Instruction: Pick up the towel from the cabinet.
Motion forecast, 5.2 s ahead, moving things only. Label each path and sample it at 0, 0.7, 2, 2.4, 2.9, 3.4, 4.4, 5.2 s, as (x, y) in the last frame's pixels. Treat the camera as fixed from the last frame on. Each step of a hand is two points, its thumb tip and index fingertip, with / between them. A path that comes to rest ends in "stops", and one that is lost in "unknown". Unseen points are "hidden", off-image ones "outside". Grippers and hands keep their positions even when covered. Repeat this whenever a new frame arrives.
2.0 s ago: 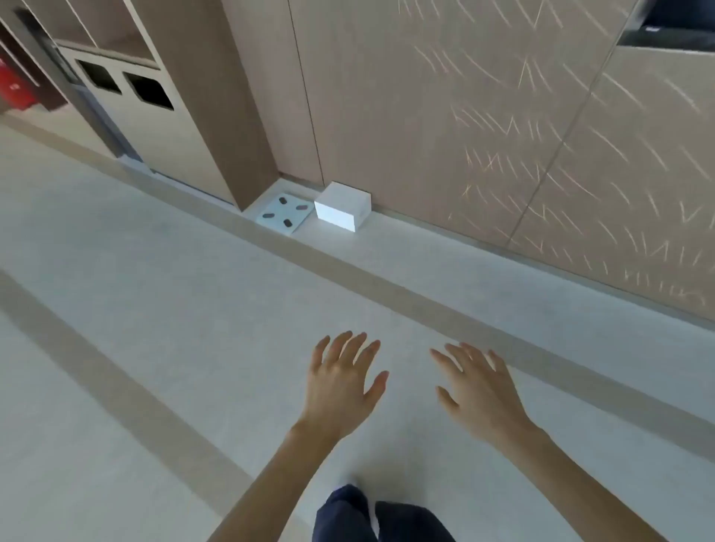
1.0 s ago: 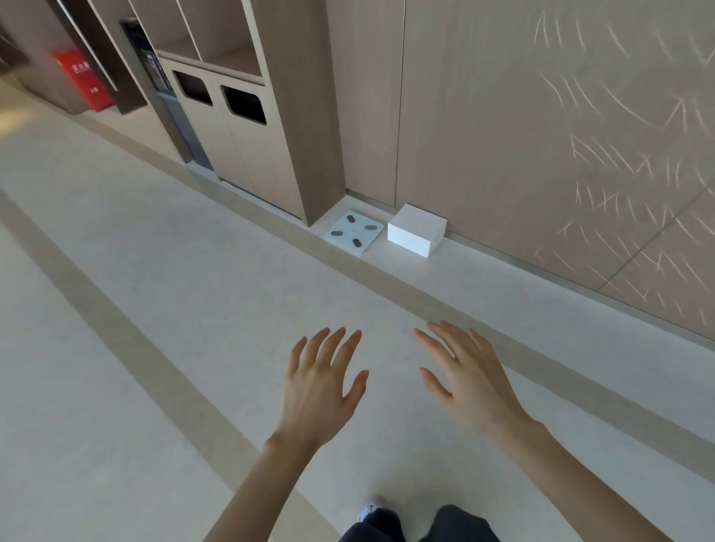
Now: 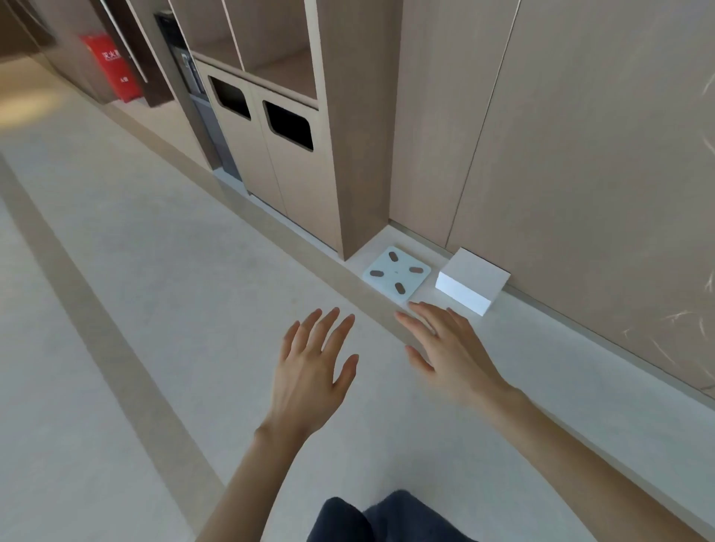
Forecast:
brown towel: hidden hidden (354, 64) (354, 64) (354, 64) (354, 64) (310, 77) (318, 91)
left hand: (354, 353)/(346, 321) (228, 218)/(234, 199) (233, 92)/(240, 80) (245, 82)/(254, 73) (281, 78)/(289, 70) (284, 83)/(293, 79) (281, 81)/(291, 82) (281, 84)/(291, 84)
right hand: (408, 344)/(402, 313) (265, 225)/(270, 205) (257, 99)/(264, 90) (265, 85)/(272, 76) (302, 75)/(311, 67) (332, 73)/(345, 63) (302, 73)/(309, 73) (303, 83)/(319, 79)

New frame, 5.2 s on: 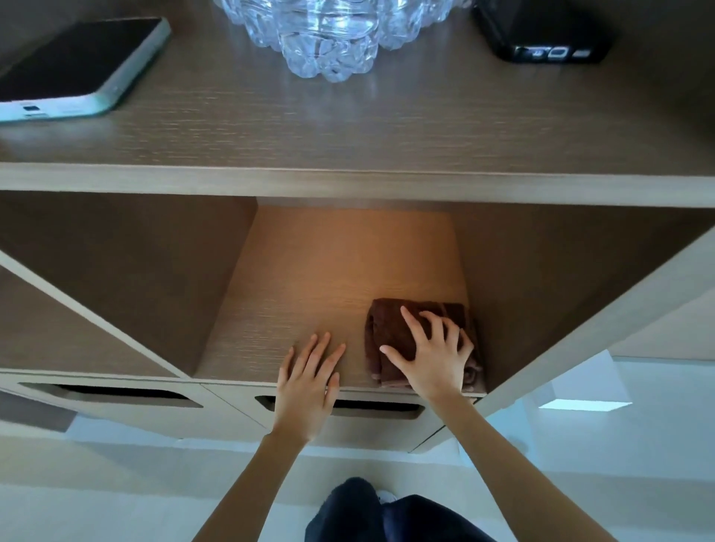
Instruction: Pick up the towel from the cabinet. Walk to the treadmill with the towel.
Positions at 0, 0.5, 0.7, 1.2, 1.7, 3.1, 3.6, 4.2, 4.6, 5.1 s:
brown towel: (420, 341) (405, 401) (408, 456) outside outside hidden hidden hidden hidden hidden
left hand: (334, 374)/(339, 350) (331, 383)/(336, 358) (335, 397)/(347, 367) outside outside unknown
right hand: (385, 346)/(404, 313) (383, 385)/(403, 373) (395, 433)/(414, 424) outside outside unknown

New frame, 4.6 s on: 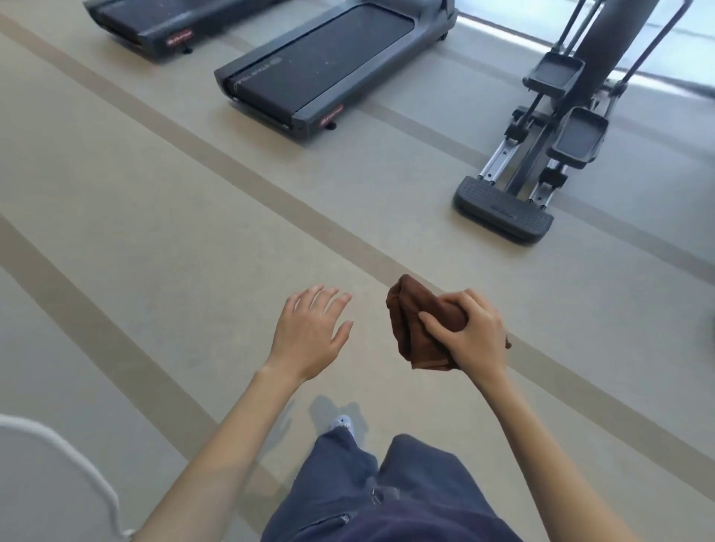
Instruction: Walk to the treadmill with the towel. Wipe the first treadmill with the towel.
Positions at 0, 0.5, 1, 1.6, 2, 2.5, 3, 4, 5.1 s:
brown towel: (431, 323) (390, 195) (367, 98) (306, 34) (317, 7) outside outside (292, 8) (290, 84)
left hand: (346, 319)/(341, 300) (326, 206)/(325, 193) (317, 94)/(316, 95) (268, 26)/(270, 24) (276, 9)/(276, 5) outside outside (278, 31)/(272, 34) (281, 99)/(275, 97)
right hand: (422, 314)/(435, 306) (385, 190)/(384, 180) (362, 97)/(363, 89) (303, 30)/(305, 26) (313, 5)/(313, 0) outside outside (288, 10)/(286, 8) (284, 89)/(279, 84)

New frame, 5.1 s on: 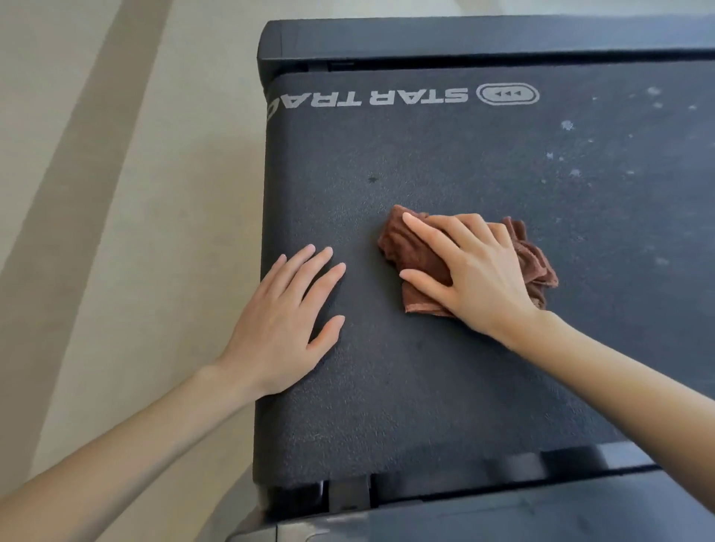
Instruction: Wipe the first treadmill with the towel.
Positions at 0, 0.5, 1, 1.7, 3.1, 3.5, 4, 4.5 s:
brown towel: (460, 262) (469, 278) (428, 358) (354, 292) (398, 295) (459, 403) (538, 334) (642, 357)
left hand: (340, 312)/(338, 266) (340, 313)/(340, 268) (332, 467)/(308, 396) (297, 492)/(287, 411) (311, 370)/(294, 297) (346, 366)/(334, 301) (432, 339)/(432, 279) (433, 342)/(427, 286)
right hand: (405, 267)/(410, 218) (426, 288)/(420, 235) (376, 382)/(373, 330) (302, 311)/(306, 266) (345, 303)/(356, 266) (416, 425)/(413, 376) (486, 312)/(510, 286) (584, 316)/(620, 297)

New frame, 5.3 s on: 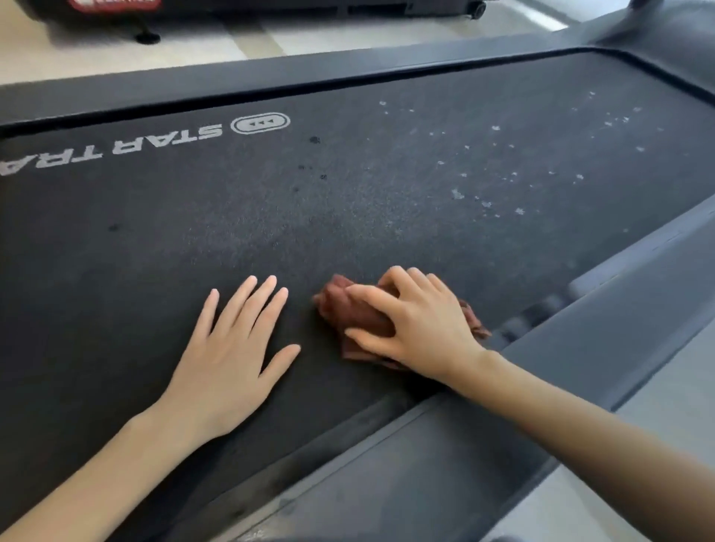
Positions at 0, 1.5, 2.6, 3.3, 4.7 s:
brown towel: (391, 322) outside (517, 268) (459, 242) (447, 267)
left hand: (293, 341)/(283, 281) (145, 448)/(167, 383) (413, 290)/(406, 252) (409, 290)/(399, 255) (342, 303)/(343, 281)
right hand: (348, 327)/(352, 288) outside (468, 259)/(474, 242) (418, 239)/(425, 223) (406, 262)/(415, 238)

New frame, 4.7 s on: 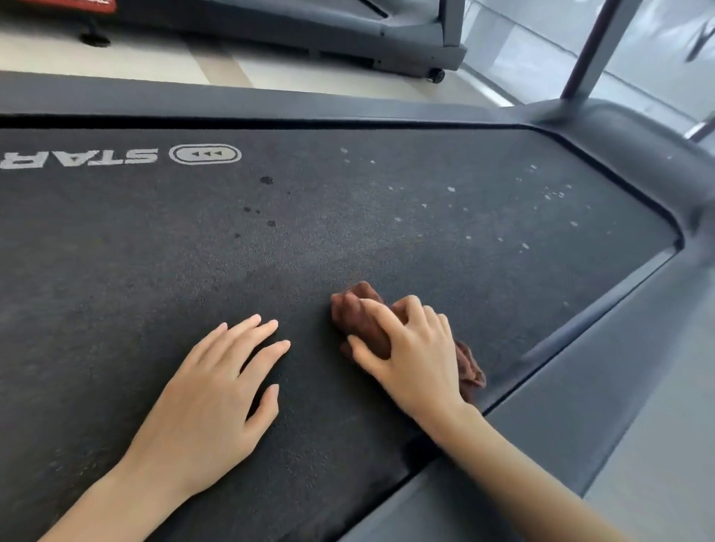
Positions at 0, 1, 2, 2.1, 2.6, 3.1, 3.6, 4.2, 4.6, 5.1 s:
brown towel: (400, 341) (439, 358) (530, 282) (565, 267) (478, 264) (574, 265) (574, 273) (607, 261) (613, 273) (621, 238)
left hand: (275, 385)/(281, 350) (358, 353)/(356, 303) (421, 340)/(383, 298) (424, 335)/(385, 297) (466, 309)/(437, 274) (455, 315)/(424, 289) (480, 296)/(433, 285) (547, 280)/(523, 257) (583, 248)/(567, 223) (579, 259)/(560, 240)
right hand: (355, 333)/(367, 303) (398, 346)/(411, 310) (502, 274)/(499, 255) (540, 253)/(543, 240) (449, 265)/(448, 246) (546, 246)/(556, 238) (555, 264)/(555, 244) (587, 250)/(590, 234) (591, 277)/(582, 260) (597, 224)/(600, 220)

